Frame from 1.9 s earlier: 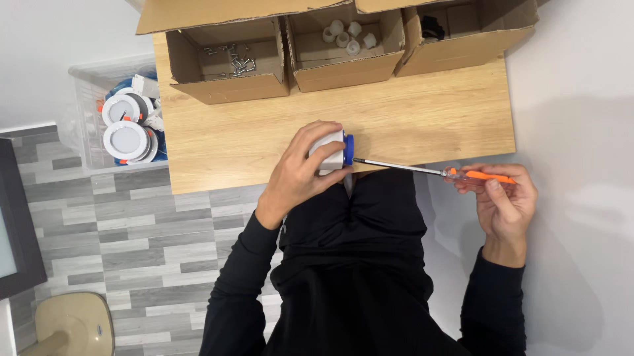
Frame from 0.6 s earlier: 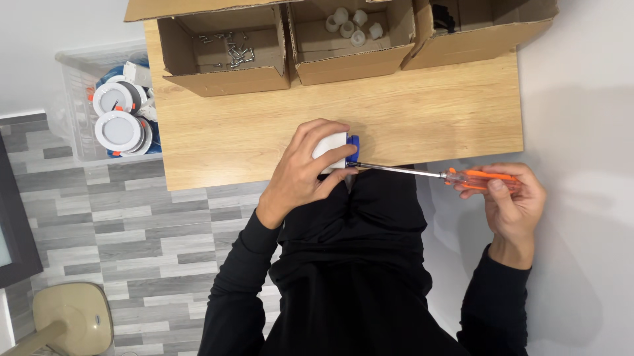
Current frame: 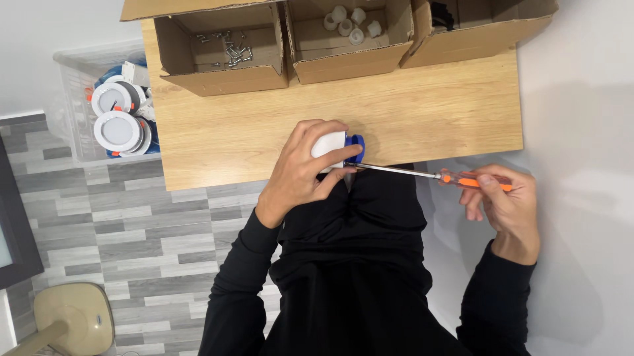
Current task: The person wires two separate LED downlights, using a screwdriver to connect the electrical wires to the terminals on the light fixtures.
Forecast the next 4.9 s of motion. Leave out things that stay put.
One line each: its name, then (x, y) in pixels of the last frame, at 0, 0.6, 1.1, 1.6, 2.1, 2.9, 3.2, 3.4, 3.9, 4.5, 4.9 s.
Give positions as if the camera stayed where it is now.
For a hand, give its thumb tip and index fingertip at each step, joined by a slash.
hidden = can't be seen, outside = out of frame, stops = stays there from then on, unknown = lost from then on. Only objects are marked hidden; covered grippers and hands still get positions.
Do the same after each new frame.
right hand: (479, 175)/(469, 180) (465, 192)/(479, 180) (471, 188)/(484, 164) (471, 177)/(462, 172) (484, 165)/(462, 169) (476, 169)/(467, 167) (472, 185)/(482, 174) (487, 181)/(478, 164) (474, 187)/(486, 176) (471, 185)/(481, 176) (477, 166)/(468, 162)

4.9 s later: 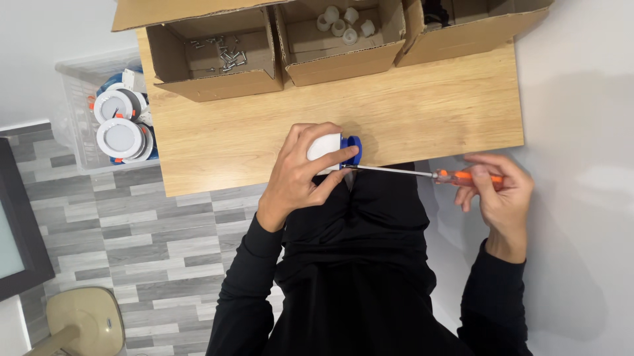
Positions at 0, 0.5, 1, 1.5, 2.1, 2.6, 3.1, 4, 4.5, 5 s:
orange-handled screwdriver: (435, 175) (436, 171) (439, 174) (447, 172) (462, 169) (460, 163) (463, 161) (448, 168) (445, 169) (442, 169)
left hand: (350, 166)/(355, 149) (342, 165)/(356, 150) (343, 164)/(356, 150) (353, 161)/(355, 152) (277, 95)/(269, 91) (260, 98)/(264, 96) (359, 175)/(341, 136) (357, 173)/(348, 157) (356, 172)/(351, 158) (356, 171)/(356, 155)
right hand: (475, 164)/(466, 161) (462, 183)/(474, 168) (469, 183)/(475, 174) (479, 186)/(488, 180) (498, 187)/(505, 178) (495, 184)/(504, 171) (521, 166)/(519, 160) (502, 170)/(501, 164) (497, 168)/(498, 163) (483, 168)/(483, 163)

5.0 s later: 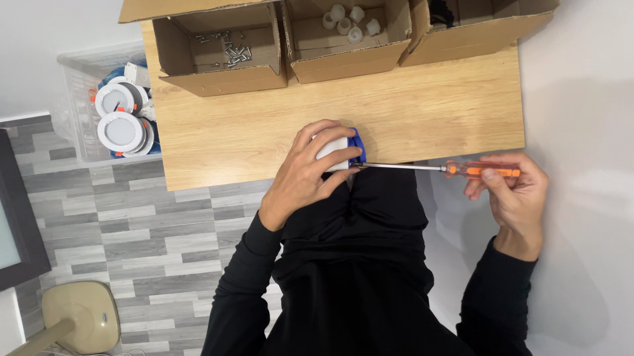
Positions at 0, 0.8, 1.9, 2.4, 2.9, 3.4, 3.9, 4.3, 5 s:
right hand: (485, 169)/(485, 163) (477, 178)/(484, 169) (483, 159)/(469, 165) (489, 174)/(475, 159) (471, 180)/(485, 167) (474, 176)/(481, 168) (474, 172)/(475, 166) (477, 179)/(481, 157) (478, 185)/(484, 179)

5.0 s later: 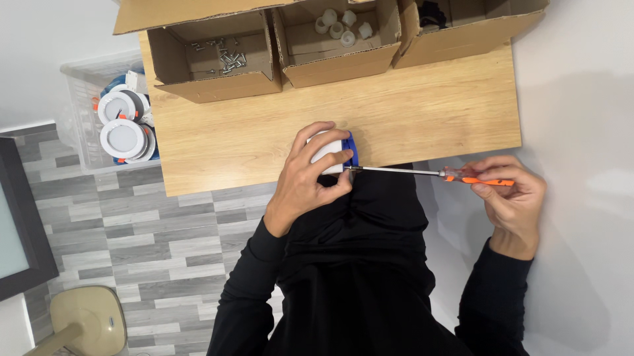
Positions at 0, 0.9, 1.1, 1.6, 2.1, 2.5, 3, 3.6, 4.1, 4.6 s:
orange-handled screwdriver: (442, 174) (453, 168) (452, 161) (454, 145) (434, 129) (423, 128) (405, 126) (398, 127) stops
blue lidded socket with black back: (351, 150) (352, 151) (352, 154) (352, 154) (352, 155) (353, 154) (365, 153) (369, 195) (369, 195) (277, 166)
thin black gasket ring: hidden hidden hidden hidden hidden hidden hidden hidden (388, 188) (457, 125)
left hand: (348, 165)/(349, 157) (340, 153)/(333, 149) (265, 89)/(251, 87) (244, 66)/(232, 59) (360, 186)/(363, 132) (356, 176)/(362, 135) (382, 174)/(375, 135) (374, 227)/(376, 192) (372, 223)/(377, 192) (279, 193)/(259, 163)
right hand: (474, 185)/(481, 179) (488, 184)/(498, 181) (485, 177)/(494, 175) (482, 163)/(491, 158) (465, 145)/(476, 132) (450, 143)/(460, 132) (423, 141)/(431, 134) (413, 170)/(403, 157) (395, 175)/(392, 174) (489, 116)/(489, 123)

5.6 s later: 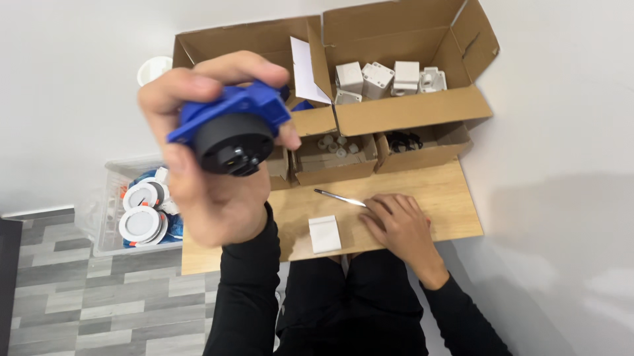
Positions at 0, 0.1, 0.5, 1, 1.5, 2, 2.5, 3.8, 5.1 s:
orange-handled screwdriver: (371, 207) (369, 209) (418, 191) (338, 114) (341, 103) (352, 98) (363, 98) (372, 103) (384, 110)
blue lidded socket with black back: (231, 127) (229, 102) (217, 106) (185, 88) (199, 81) (232, 84) (244, 91) (246, 84) (232, 86)
left hand: (178, 143)/(213, 98) (180, 110)/(219, 75) (157, 77)/(223, 79) (133, 65)/(201, 58) (156, 56)/(218, 55) (202, 54)/(253, 63) (203, 68)/(254, 63) (207, 57)/(269, 63) (173, 60)/(241, 58)
right hand: (361, 216)/(366, 202) (364, 212)/(367, 206) (412, 194)/(410, 179) (353, 102)/(335, 111) (356, 88)/(332, 104) (364, 78)/(330, 93) (367, 85)/(336, 100) (400, 81)/(355, 109) (401, 93)/(369, 107)

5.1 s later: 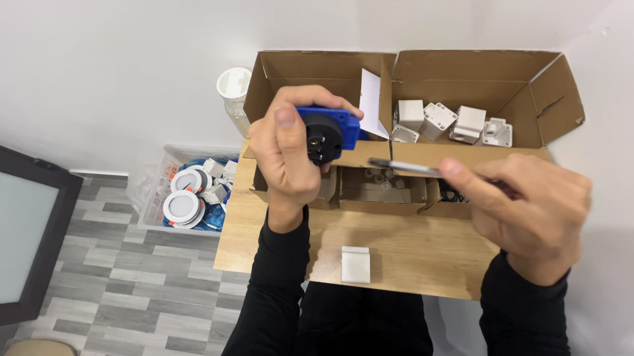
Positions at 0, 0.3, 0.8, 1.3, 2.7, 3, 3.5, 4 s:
orange-handled screwdriver: (466, 178) (445, 180) (456, 176) (453, 168) (505, 158) (503, 152) (509, 152) (497, 158)
blue lidded socket with black back: (327, 133) (334, 141) (351, 140) (356, 133) (379, 142) (378, 158) (400, 140) (410, 129)
left hand: (287, 108)/(337, 105) (295, 116)/(345, 112) (321, 113)/(362, 117) (332, 105)/(365, 108) (411, 160)/(396, 96) (425, 165)/(408, 118) (448, 188)/(417, 103) (397, 129)/(429, 67)
right hand: (480, 158)/(444, 165) (477, 160)/(415, 174) (474, 145)/(414, 167) (489, 152)/(413, 158) (504, 149)/(495, 130) (498, 148)/(483, 131) (502, 151)/(487, 131) (494, 154)/(487, 132)

